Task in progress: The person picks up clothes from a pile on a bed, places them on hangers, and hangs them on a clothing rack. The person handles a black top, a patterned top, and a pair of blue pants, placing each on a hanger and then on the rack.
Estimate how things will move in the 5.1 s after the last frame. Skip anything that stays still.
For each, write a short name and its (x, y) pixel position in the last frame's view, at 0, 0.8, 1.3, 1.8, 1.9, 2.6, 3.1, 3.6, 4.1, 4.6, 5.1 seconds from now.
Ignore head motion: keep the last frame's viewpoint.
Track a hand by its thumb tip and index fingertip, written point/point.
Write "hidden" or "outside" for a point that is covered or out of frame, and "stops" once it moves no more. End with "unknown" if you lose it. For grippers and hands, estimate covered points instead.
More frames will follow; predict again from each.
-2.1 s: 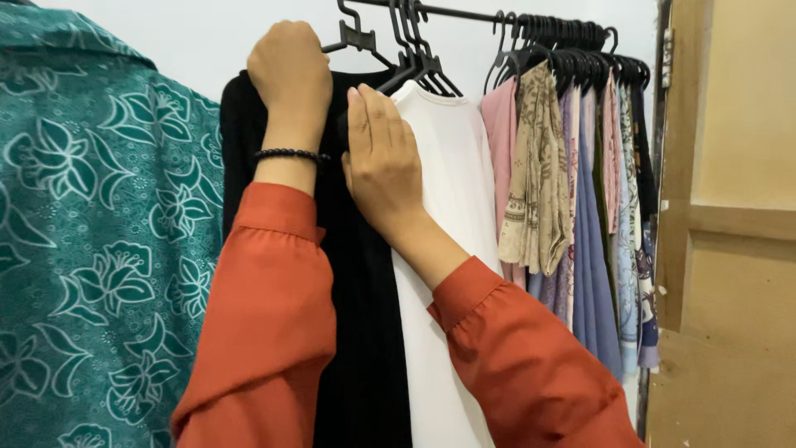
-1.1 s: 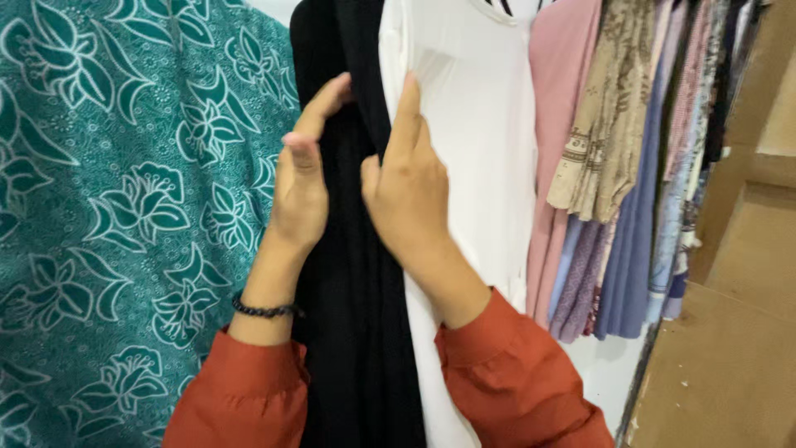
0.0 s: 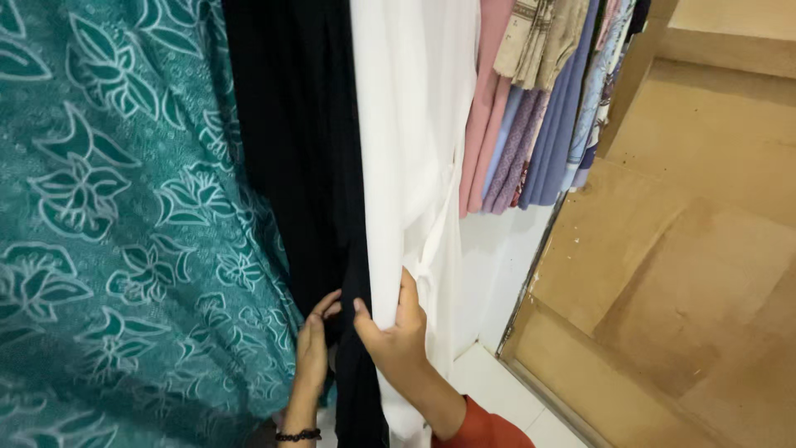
left hand: (314, 310)/(338, 293) outside outside outside unknown
right hand: (359, 302)/(387, 259) outside outside outside outside outside outside outside outside unknown

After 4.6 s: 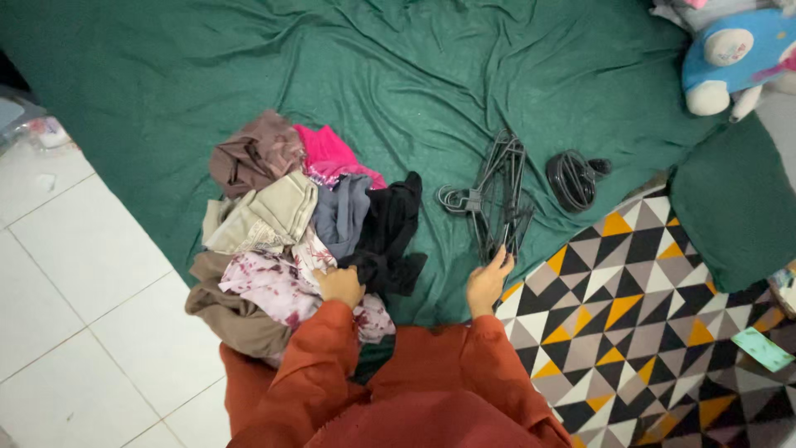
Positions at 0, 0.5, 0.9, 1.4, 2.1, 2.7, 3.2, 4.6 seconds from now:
gray long-sleeve shirt with pink pattern: (341, 214) (341, 214) (328, 250) (302, 323) (268, 439) outside outside outside
black plastic hanger: (498, 218) (460, 233) (411, 248) (400, 234) (516, 244) (304, 404) (166, 444) outside
left hand: (360, 288)/(351, 277) (335, 293)/(318, 270) (333, 275)/(333, 271) (320, 333)/(341, 314) (225, 394)/(185, 377) outside unknown
right hand: (484, 267)/(505, 249) (457, 281)/(470, 266) (422, 296)/(419, 281) (393, 306)/(405, 283) (452, 345)/(456, 329) outside/(299, 428) outside outside

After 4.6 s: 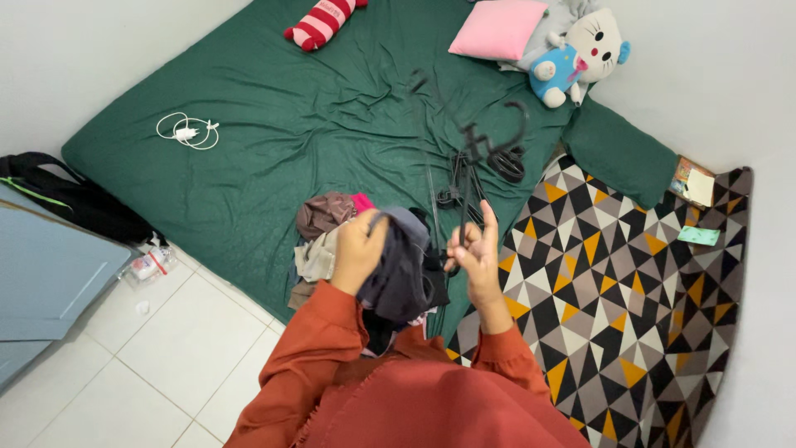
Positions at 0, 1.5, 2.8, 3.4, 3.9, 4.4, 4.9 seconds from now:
gray long-sleeve shirt with pink pattern: (398, 268) (390, 272) (433, 258) (422, 273) (404, 281) (383, 264) (391, 269)
black plastic hanger: (463, 149) (445, 194) (549, 168) (516, 188) (486, 226) (514, 256) (478, 265)
left hand: (384, 221)/(385, 217) (378, 258)/(372, 245) (379, 192)/(393, 167) (372, 236)/(379, 226) (390, 201)/(391, 198) (376, 168)/(375, 164) (389, 165)/(387, 160)
right hand: (456, 248)/(472, 206) (431, 253)/(442, 241) (531, 248)/(546, 235) (510, 256)/(521, 243) (506, 256)/(512, 238) (542, 302)/(546, 280) (503, 310)/(503, 288)

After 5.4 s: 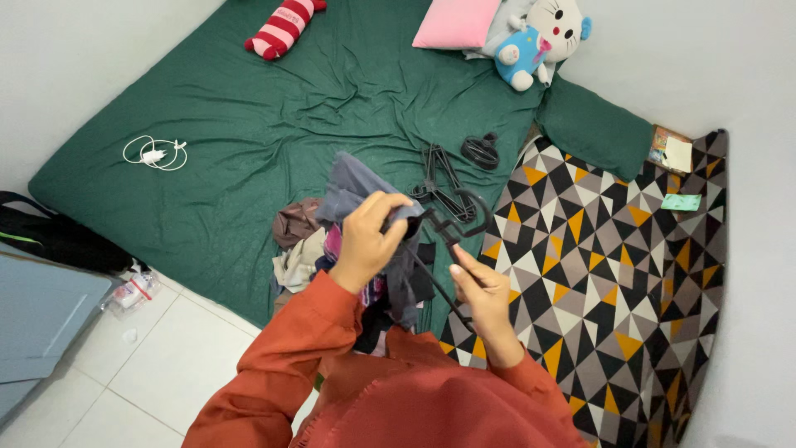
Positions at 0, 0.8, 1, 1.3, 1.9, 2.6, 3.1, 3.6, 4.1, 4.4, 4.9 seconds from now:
gray long-sleeve shirt with pink pattern: (373, 243) (364, 267) (367, 263) (368, 267) (365, 274) (403, 279) (403, 255) (423, 267) (445, 275) (434, 273) (406, 293)
black plastic hanger: (438, 236) (392, 208) (385, 166) (391, 167) (348, 192) (362, 225) (362, 209) (396, 219) (450, 229) (464, 240) (461, 260)
left hand: (400, 217)/(406, 202) (386, 202)/(380, 187) (361, 179)/(353, 174) (366, 191)/(363, 182) (323, 211)/(316, 206) (339, 235)/(333, 230) (340, 225)/(334, 220) (369, 225)/(363, 220) (417, 232)/(416, 222) (430, 236)/(433, 226) (377, 227)/(388, 215)
right hand: (455, 270)/(455, 247) (491, 238)/(501, 215) (473, 238)/(486, 224) (387, 245)/(399, 241) (438, 246)/(435, 241) (524, 233)/(515, 225) (487, 248)/(512, 212) (556, 243)/(550, 230) (527, 278)/(530, 258) (504, 279)/(510, 266) (502, 309)/(511, 299)

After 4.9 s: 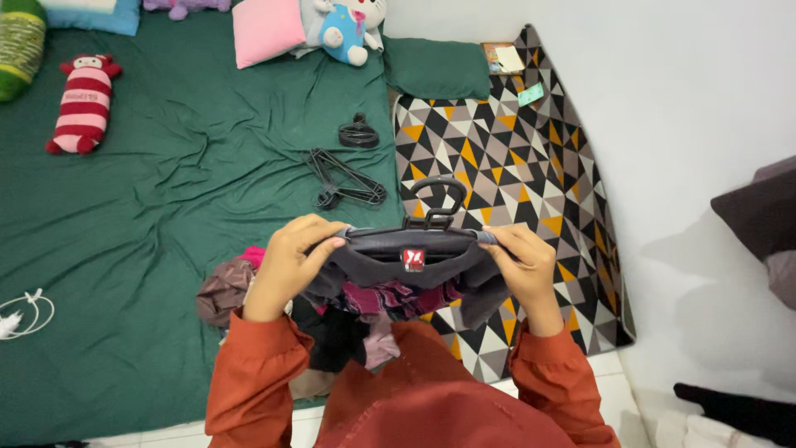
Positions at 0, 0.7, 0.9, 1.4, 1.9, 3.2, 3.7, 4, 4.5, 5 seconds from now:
gray long-sleeve shirt with pink pattern: (404, 280) (440, 293) (482, 303) (571, 330) (631, 367) (559, 357) (558, 351) (545, 331) (582, 379) (602, 410)
black plastic hanger: (429, 223) (543, 238) (667, 277) (754, 358) outside (638, 303) (595, 267) (567, 241) (623, 330) (654, 394)
left hand: (341, 242)/(344, 226) (363, 274)/(357, 249) (354, 276)/(352, 260) (394, 273)/(395, 271) (380, 241)/(382, 228) (618, 296)/(617, 282) (577, 266)/(568, 252) (553, 244)/(544, 238) (605, 320)/(608, 307) (639, 370)/(644, 357)
right hand: (484, 240)/(486, 227) (567, 284)/(581, 275) (666, 330)/(686, 327) (734, 411)/(752, 414) outside (627, 443)/(626, 434) outside outside outside (666, 430)/(692, 423)

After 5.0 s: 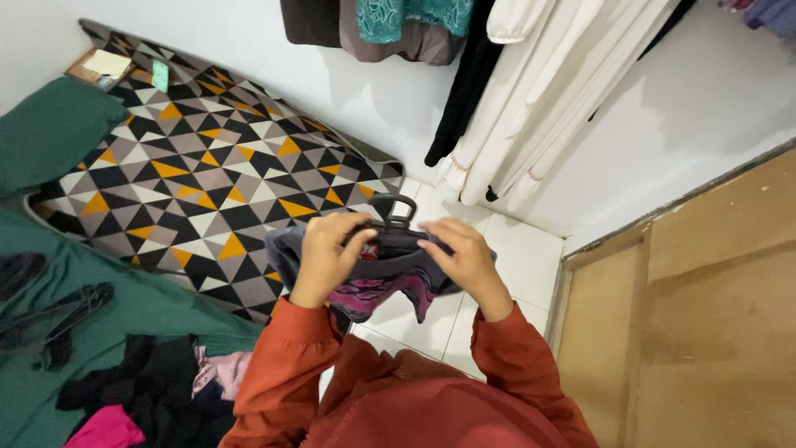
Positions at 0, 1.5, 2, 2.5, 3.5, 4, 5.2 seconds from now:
gray long-sleeve shirt with pink pattern: (386, 276) (410, 59) (388, 110) (388, 72) outside outside outside
black plastic hanger: (396, 233) (452, 30) (408, 56) (384, 43) outside outside outside
left hand: (373, 231)/(368, 220) (403, 61)/(408, 52) (394, 93)/(400, 76) (347, 56)/(347, 34) outside outside outside
right hand: (423, 243)/(427, 224) (450, 72)/(447, 65) (440, 66)/(440, 48) (463, 43)/(457, 32) outside outside outside

